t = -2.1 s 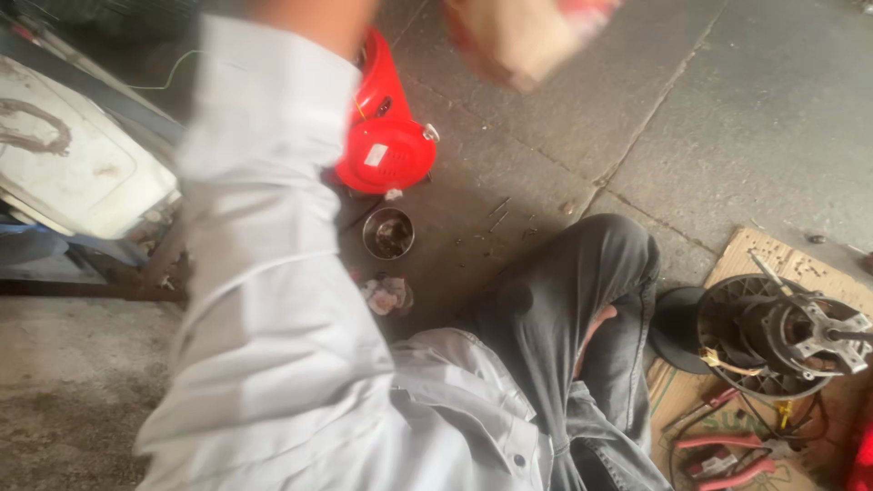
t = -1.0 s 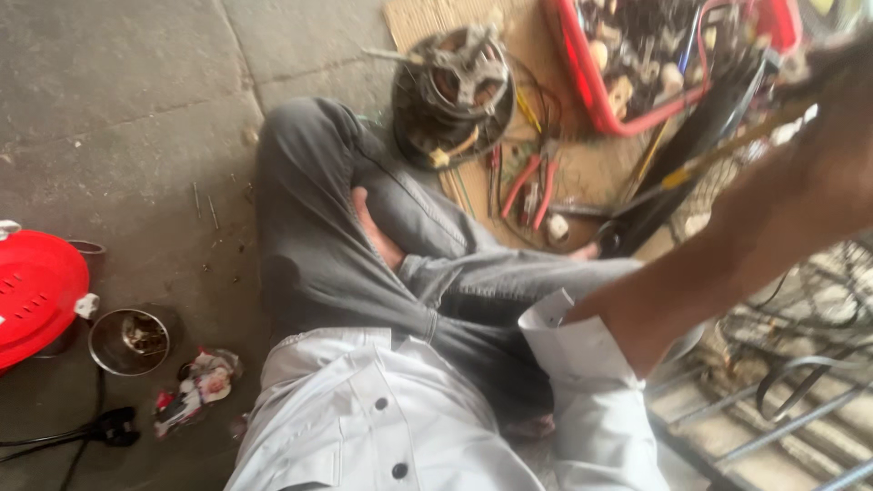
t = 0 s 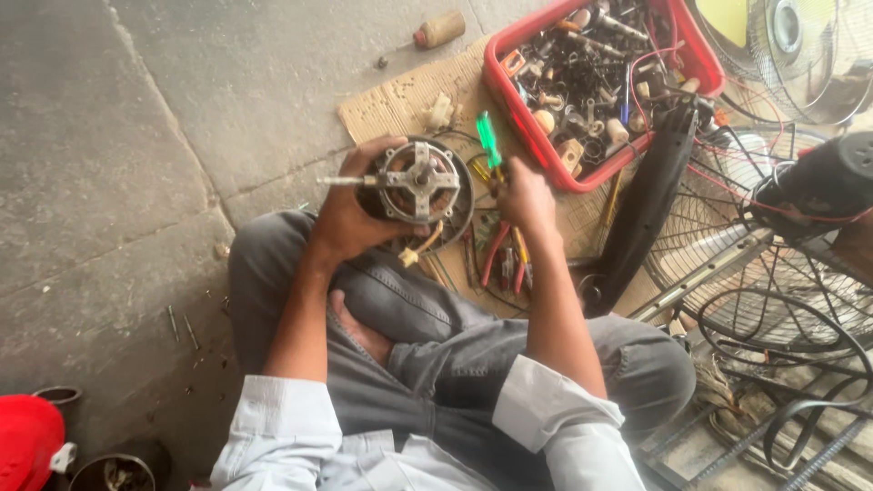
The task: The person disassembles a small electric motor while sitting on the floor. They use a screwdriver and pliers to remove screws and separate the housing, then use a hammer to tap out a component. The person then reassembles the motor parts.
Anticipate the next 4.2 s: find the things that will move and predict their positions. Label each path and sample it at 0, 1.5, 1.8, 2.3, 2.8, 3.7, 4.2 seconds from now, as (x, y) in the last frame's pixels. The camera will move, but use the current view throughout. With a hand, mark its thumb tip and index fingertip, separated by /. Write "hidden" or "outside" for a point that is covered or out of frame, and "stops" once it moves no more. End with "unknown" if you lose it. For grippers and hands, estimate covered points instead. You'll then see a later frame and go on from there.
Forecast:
motor rotor with shaft and front bracket: (419, 180) (402, 170) (406, 171) (398, 171) (400, 172) (415, 174) (358, 137)
motor stator with copper windings: (398, 188) (399, 186) (399, 189) (398, 189) (398, 190) (400, 186) (371, 164)
screwdriver with green handle and yellow shaft: (499, 177) (495, 249) stops
left hand: (424, 234)/(396, 138) (433, 225)/(398, 136) (432, 225)/(399, 137) (433, 224)/(397, 137) (432, 223)/(397, 136) (430, 229)/(393, 134) (395, 194)/(347, 113)
right hand: (497, 175)/(507, 165) (423, 178)/(454, 140) (445, 163)/(451, 150) (433, 151)/(446, 139) (431, 152)/(455, 141) (459, 204)/(478, 154) (395, 240)/(454, 157)

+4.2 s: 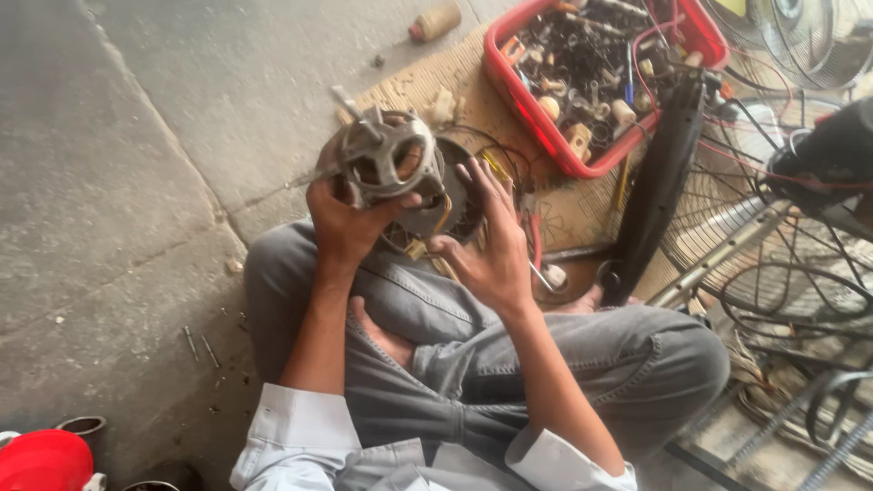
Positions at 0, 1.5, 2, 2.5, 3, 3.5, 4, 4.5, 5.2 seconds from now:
motor rotor with shaft and front bracket: (382, 145) (274, 160) (253, 166) (258, 159) (252, 160) (251, 164) (274, 167) (259, 170) (264, 164)
motor stator with copper windings: (391, 170) (300, 151) (282, 148) (286, 144) (281, 147) (277, 150) (303, 145) (285, 148) (293, 146)
metal rear motor cover: hidden (342, 161) (324, 159) (325, 147) (319, 153) (315, 155) (349, 150) (329, 152) (339, 150)
left hand: (419, 200)/(363, 120) (308, 177)/(327, 140) (286, 171)/(308, 128) (282, 165)/(309, 128) (272, 171)/(313, 132) (276, 173)/(310, 140) (304, 178)/(285, 132) (302, 180)/(280, 131) (307, 172)/(295, 128)
right hand: (420, 246)/(475, 157) (301, 218)/(280, 109) (277, 213)/(260, 111) (283, 208)/(274, 106) (271, 210)/(263, 104) (267, 187)/(260, 100) (290, 243)/(258, 106) (305, 203)/(281, 118) (310, 209)/(299, 114)

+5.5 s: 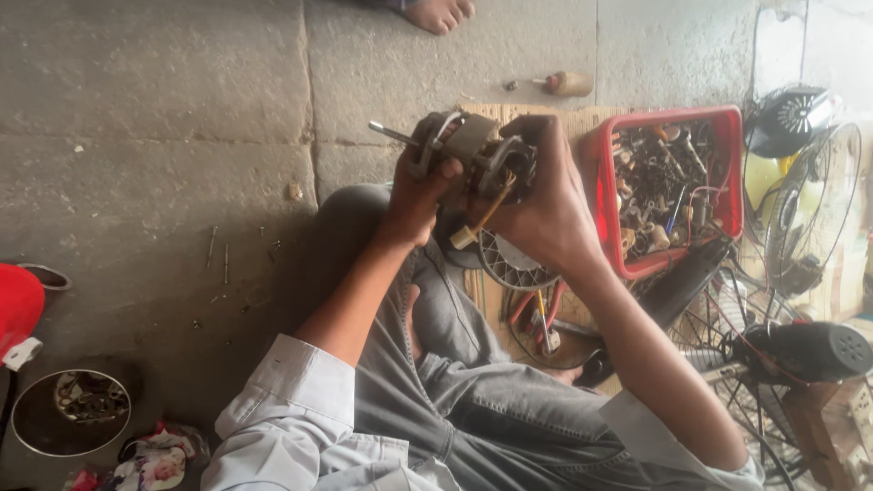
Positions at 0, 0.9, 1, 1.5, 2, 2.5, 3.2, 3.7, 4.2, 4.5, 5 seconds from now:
motor rotor with shaft and front bracket: (430, 143) (431, 143) (434, 141) (430, 138) (413, 136) (427, 149) (417, 141) (423, 139) (423, 136) (424, 135) (416, 130)
motor stator with copper windings: (469, 145) (470, 146) (470, 147) (468, 149) (451, 143) (470, 151) (460, 150) stops
metal rear motor cover: (507, 169) (511, 171) (512, 171) (513, 167) (507, 158) (514, 172) (501, 175) (517, 170) (514, 179) (512, 187) (549, 186)
left hand: (459, 166)/(454, 121) (452, 159)/(458, 124) (452, 159)/(460, 125) (446, 144)/(463, 124) (434, 145)/(450, 118) (459, 176)/(451, 120) (445, 153)/(451, 119) (442, 155)/(454, 117) (435, 149)/(455, 122) (437, 155)/(459, 121) (427, 146)/(452, 119)
right hand: (466, 202)/(517, 133) (456, 204)/(521, 127) (457, 203)/(525, 132) (470, 211)/(506, 122) (512, 159)/(511, 98) (519, 171)/(510, 121) (469, 223)/(480, 126) (470, 211)/(517, 120) (484, 225)/(514, 134) (489, 225)/(511, 140) (524, 224)/(530, 156)

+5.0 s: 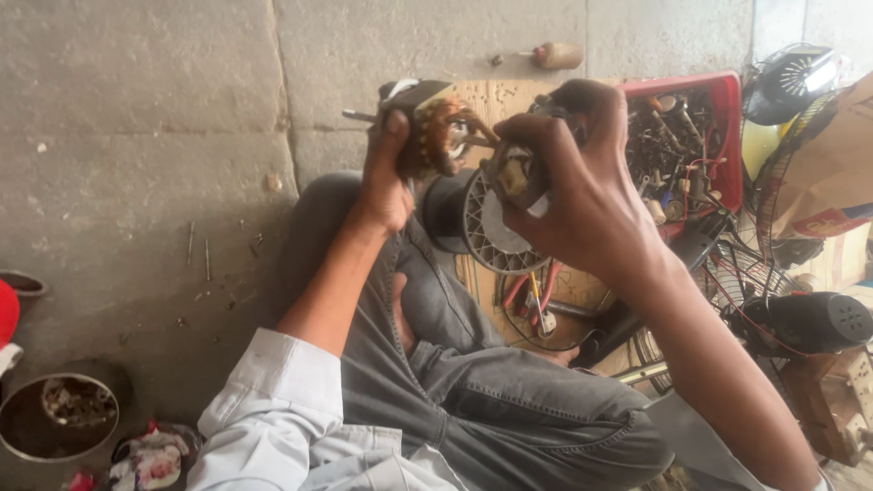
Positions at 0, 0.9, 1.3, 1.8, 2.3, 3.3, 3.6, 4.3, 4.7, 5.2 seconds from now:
motor rotor with shaft and front bracket: (390, 109) (400, 125) (400, 127) (449, 136) (444, 129) (423, 127) (422, 127) (420, 127) (426, 158) (438, 147)
motor stator with copper windings: (435, 128) (446, 142) (447, 145) (435, 135) (431, 128) (449, 157) (450, 157) (442, 159) (413, 153) (438, 147)
metal rear motor cover: (529, 161) (567, 231) (513, 212) (550, 225) (528, 211) (532, 200) stops
left hand: (401, 125)/(429, 95) (427, 145)/(427, 102) (434, 147)/(429, 105) (375, 112)/(449, 108) (356, 104)/(455, 108) (418, 150)/(445, 127) (420, 153)/(446, 125) (410, 153)/(438, 135) (375, 130)/(421, 138) (398, 128)/(436, 124)
right hand: (506, 203)/(507, 131) (494, 204)/(532, 181) (474, 220)/(475, 222) (512, 253)/(570, 194) (494, 231)/(576, 165) (500, 197)/(510, 186) (498, 195)/(509, 186) (493, 200)/(505, 204) (536, 197)/(518, 167) (521, 206)/(523, 169)

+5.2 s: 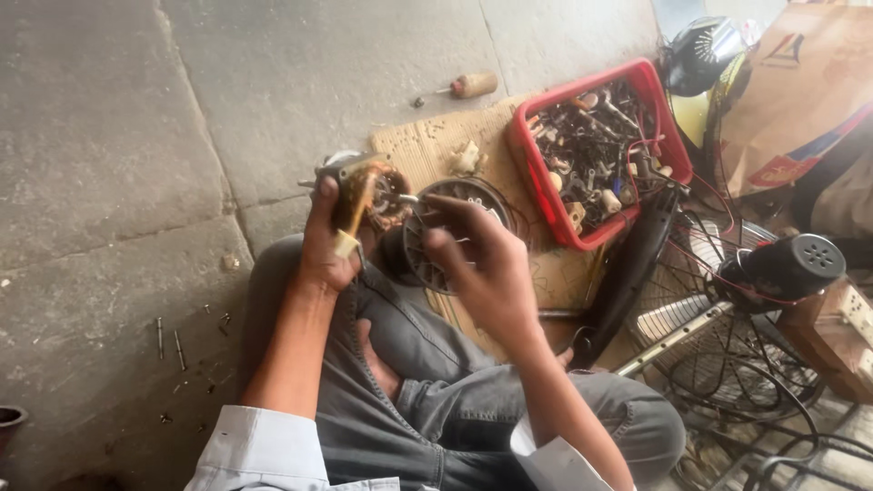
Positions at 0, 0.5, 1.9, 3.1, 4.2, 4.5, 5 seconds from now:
motor rotor with shaft and front bracket: (368, 191) (378, 205) (326, 171) (348, 179) (339, 186) (341, 190) (353, 194)
motor stator with copper windings: (368, 191) (357, 203) (363, 186) (524, 130) hidden hidden hidden
left hand: (324, 183)/(364, 171) (315, 196)/(357, 180) (317, 201)/(366, 164) (316, 163)/(349, 132) (314, 228)/(343, 136) (312, 235)/(347, 134) (313, 238)/(358, 144)
right hand: (433, 226)/(434, 192) (409, 223)/(416, 215) (333, 251)/(418, 143) (498, 153)/(544, 99) (537, 222)/(541, 179) (466, 240)/(475, 227) (428, 244)/(434, 232)

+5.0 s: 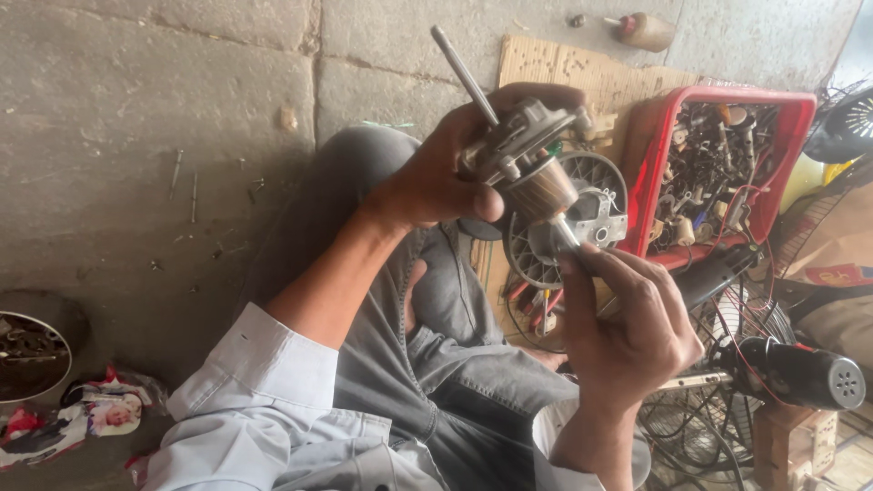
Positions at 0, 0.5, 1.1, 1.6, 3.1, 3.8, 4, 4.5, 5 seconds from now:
left hand: (486, 217)/(563, 95) (484, 226)/(559, 110) (483, 224)/(560, 108) (483, 221)/(558, 107) (475, 210)/(558, 114) (491, 213)/(562, 116) (488, 214)/(564, 116) (480, 219)/(567, 117) (482, 182)/(573, 116)
right hand: (571, 258)/(595, 254) (574, 252)/(593, 259) (576, 253)/(597, 260) (583, 253)/(605, 264) (584, 250)/(613, 261) (590, 254)/(618, 262) (589, 255)/(615, 265) (589, 255)/(616, 268) (505, 263)/(664, 223)

